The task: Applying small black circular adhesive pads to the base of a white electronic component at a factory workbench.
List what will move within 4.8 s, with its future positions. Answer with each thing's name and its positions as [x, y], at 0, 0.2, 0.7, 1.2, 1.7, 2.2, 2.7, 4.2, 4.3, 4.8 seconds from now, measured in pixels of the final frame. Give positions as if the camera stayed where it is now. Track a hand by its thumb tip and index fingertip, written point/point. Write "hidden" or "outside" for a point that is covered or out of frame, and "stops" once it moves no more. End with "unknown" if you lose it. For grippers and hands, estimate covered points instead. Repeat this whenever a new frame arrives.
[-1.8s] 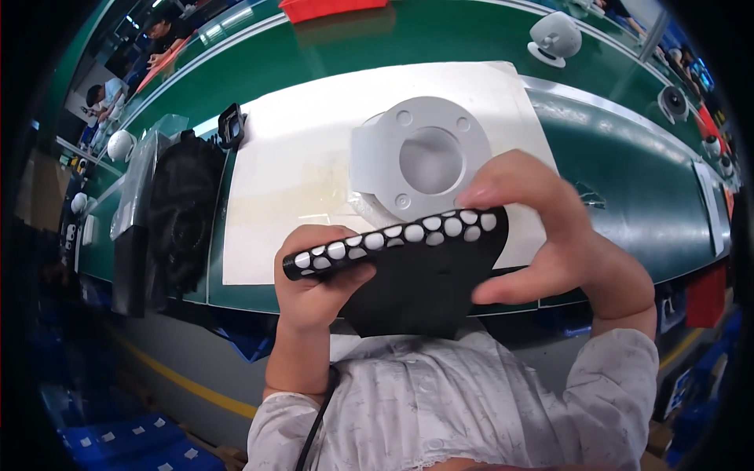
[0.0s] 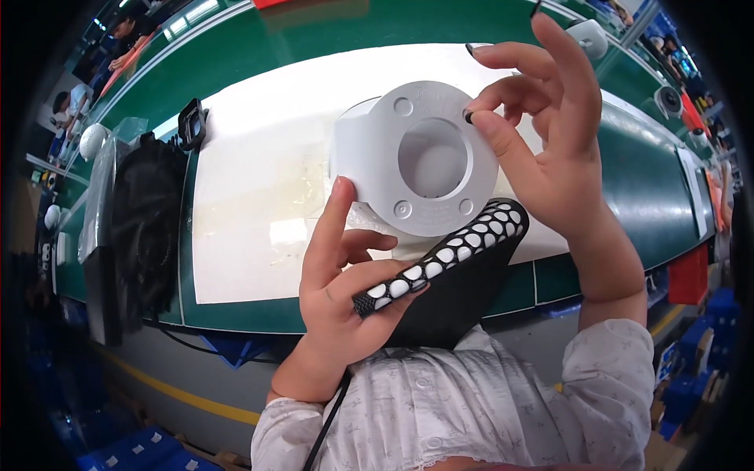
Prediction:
black adhesive pad sheet: [450, 277] [456, 277] [453, 275] [457, 268] [458, 258] [447, 249] [443, 247] [449, 236] [451, 234] [458, 220]
white round device with ring base: [415, 160] [417, 158] [414, 152] [421, 152] [408, 143] [404, 132] [408, 121] [418, 118] [419, 117] [421, 113]
small black round pad: [469, 117] [473, 117] [457, 99] [460, 79] stops
small black round pad: [470, 49] [470, 56] [477, 57] [484, 57] [413, 97] [413, 83] stops
small black round pad: [536, 7] [548, 54] [579, 159] [515, 164] [462, 171] [422, 177] [417, 172] [407, 169] stops
left hand: [427, 279]/[403, 269] [430, 283]/[405, 267] [423, 279]/[413, 255] [423, 268]/[410, 255] [427, 261]/[413, 244] [427, 241]/[416, 221] [429, 233]/[415, 210] [427, 233]/[404, 217] [428, 231]/[405, 214] [436, 220]/[408, 206]
right hand: [489, 118]/[536, 13] [491, 126]/[526, 44] [514, 156]/[494, 121] [501, 78]/[525, 5] [446, 118]/[402, 18] [441, 169]/[442, 162] [448, 215]/[436, 157] [483, 202]/[487, 162] [490, 167]/[483, 124] [467, 121]/[445, 96]

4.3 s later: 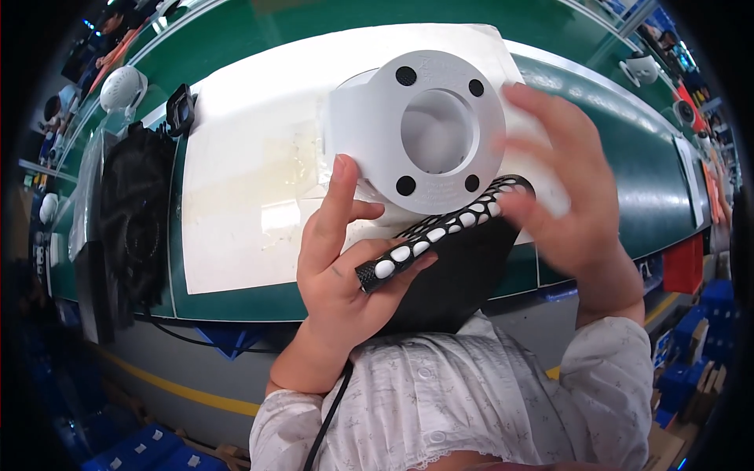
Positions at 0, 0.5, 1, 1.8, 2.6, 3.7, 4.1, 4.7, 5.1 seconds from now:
black adhesive pad sheet: [448, 265] [458, 249] [433, 259] [376, 241] [361, 220] [337, 189] [356, 173] stops
white round device with ring base: [421, 132] [424, 122] outside outside stops
left hand: [423, 257]/[398, 240] [433, 246]/[403, 229] [399, 297]/[381, 272] [337, 242]/[333, 224] [335, 196]/[342, 175] [294, 140]/[294, 130] [308, 126]/[293, 91] [303, 118]/[299, 116] [296, 109]/[303, 104]
right hand: [502, 202]/[500, 145] [480, 137]/[456, 99] [446, 20]/[441, 5] [627, 357]/[406, 421] [687, 173]/[356, 327] [394, 149]/[366, 84] [385, 89]/[375, 62] [381, 86]/[374, 75] [379, 84]/[373, 58]

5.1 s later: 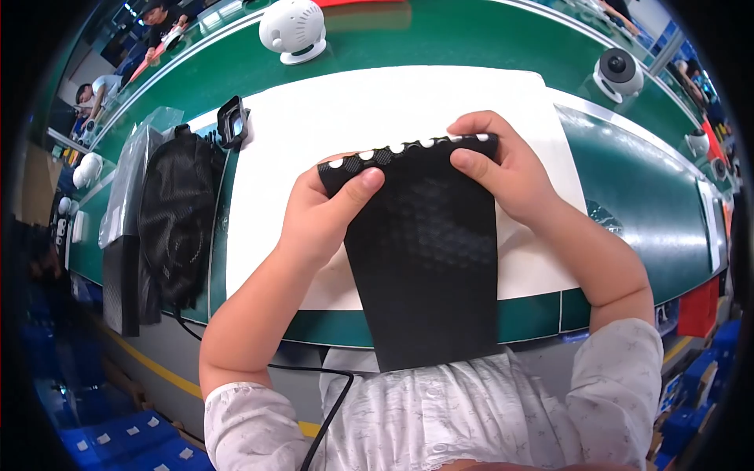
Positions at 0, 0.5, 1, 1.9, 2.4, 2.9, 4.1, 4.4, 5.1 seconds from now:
black adhesive pad sheet: [424, 245] [430, 246] [424, 243] [428, 243] [430, 243] [430, 242] [444, 320] [443, 314] [447, 307]
white round device with ring base: [292, 29] [292, 29] [292, 29] [292, 29] [292, 29] [292, 29] [473, 192] stops
left hand: [377, 172]/[379, 164] [396, 190]/[398, 161] [389, 181]/[387, 163] [393, 182]/[394, 168] [395, 182]/[395, 167] [403, 176]/[401, 166] [416, 295]/[437, 278] [419, 291]/[431, 276] [425, 284]/[412, 274]
right hand: [455, 159]/[449, 128] [447, 180]/[445, 157] [460, 186]/[439, 139] [460, 182]/[439, 139] [459, 181]/[440, 137] [525, 61]/[476, 65] [527, 170]/[511, 138] [549, 179]/[546, 129] [538, 282]/[558, 275]

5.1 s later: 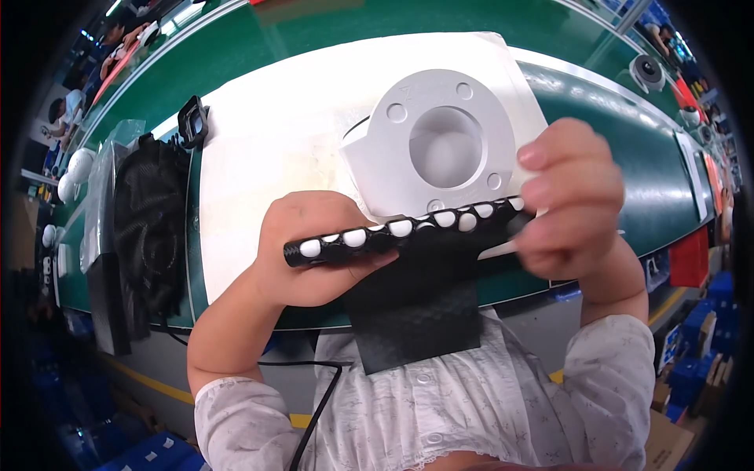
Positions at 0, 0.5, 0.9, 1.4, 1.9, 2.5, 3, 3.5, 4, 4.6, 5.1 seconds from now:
black adhesive pad sheet: [415, 277] [416, 272] [414, 272] [413, 276] [404, 296] [415, 296] [415, 294] [412, 291] [413, 300] [406, 321] [397, 330]
small black round pad: hidden [539, 169] [567, 212] [602, 254] [587, 302] [606, 138] [571, 8] outside [438, 113] [454, 231] [453, 227]
small black round pad: hidden hidden hidden hidden hidden [458, 69] [471, 78] [410, 125] stops
small black round pad: hidden hidden hidden hidden [447, 259] [475, 104] [488, 109] stops
left hand: [389, 255]/[373, 246] [387, 249]/[364, 240] [390, 250]/[371, 242] [392, 257]/[374, 245] [397, 259]/[382, 250] [391, 270]/[396, 253] [390, 268]/[395, 251] [396, 266]/[401, 249] [393, 265]/[403, 248] [389, 290]/[407, 277] [388, 285]/[402, 270]
right hand: [509, 240]/[528, 228] [512, 195]/[531, 163] [507, 214]/[532, 185] [529, 236]/[520, 250] [456, 267]/[454, 260] [481, 141]/[578, 8] [500, 130]/[546, 16] [443, 142]/[395, 12] [469, 146]/[453, 105] [459, 299]/[475, 220] [440, 288]/[429, 288]

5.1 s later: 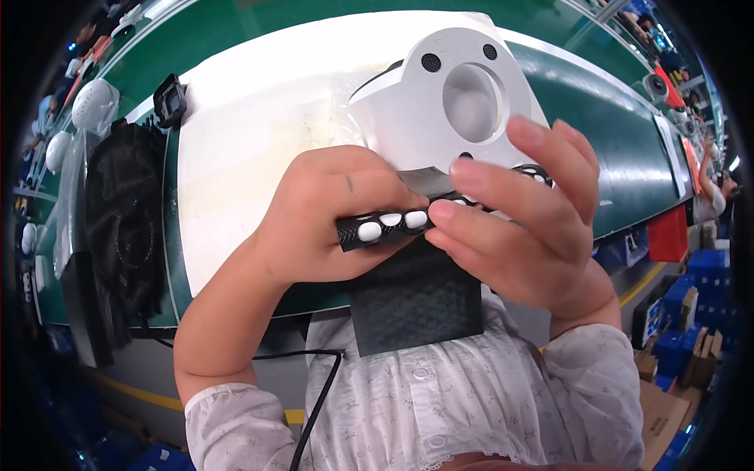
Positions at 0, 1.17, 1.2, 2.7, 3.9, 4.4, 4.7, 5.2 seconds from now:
black adhesive pad sheet: [415, 277] [431, 261] [428, 259] [345, 181] [333, 193] [327, 190] [334, 195] [307, 203]
left hand: [397, 230]/[415, 207] [390, 234]/[409, 214] [392, 231]/[411, 212] [293, 109]/[297, 91] [296, 122]/[300, 98] [285, 117]/[292, 101] [295, 118]/[298, 106] [255, 143]/[263, 122]
right hand: [454, 226]/[450, 220] [547, 148]/[541, 83] [549, 104]/[547, 55] [423, 25]/[423, 17] [415, 45]/[408, 34] [410, 36]/[407, 34] [415, 44]/[413, 38] [408, 11]/[393, 5]

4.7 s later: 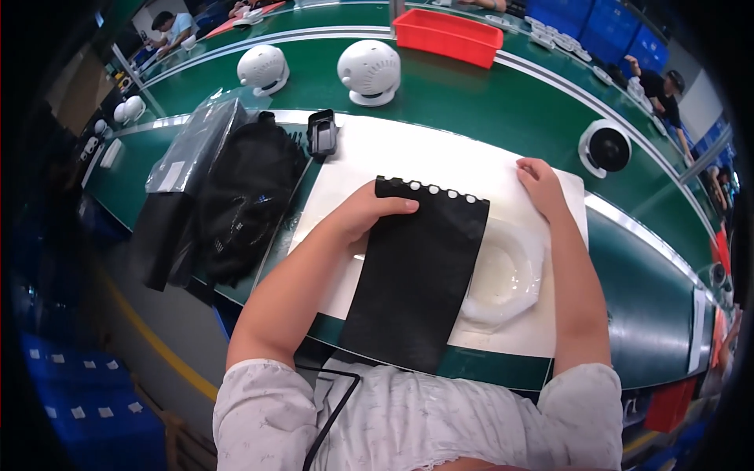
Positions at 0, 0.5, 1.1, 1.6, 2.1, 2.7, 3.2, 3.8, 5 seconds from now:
black adhesive pad sheet: [415, 271] [397, 268] [364, 263] [364, 269] [435, 296] [437, 296] [462, 355] [458, 374] [458, 339]
white round device with ring base: [369, 72] [369, 72] [392, 72] [463, 109] [544, 249] [534, 251] [530, 263] [520, 258] [516, 252]
left hand: [417, 205]/[421, 193] [384, 209]/[392, 191] [363, 206]/[369, 201] [351, 224]/[350, 210] [398, 279]/[380, 253] [387, 281]/[370, 261] [430, 353]/[441, 342] [430, 377]/[435, 363] [433, 334]/[434, 317]
right hand: [521, 172]/[521, 166] [527, 152]/[519, 142] [375, 114]/[393, 94] [502, 94]/[507, 93] [541, 237]/[533, 213] [539, 236]/[531, 210] [541, 237]/[534, 211] [541, 240]/[535, 215] [496, 333]/[496, 317]

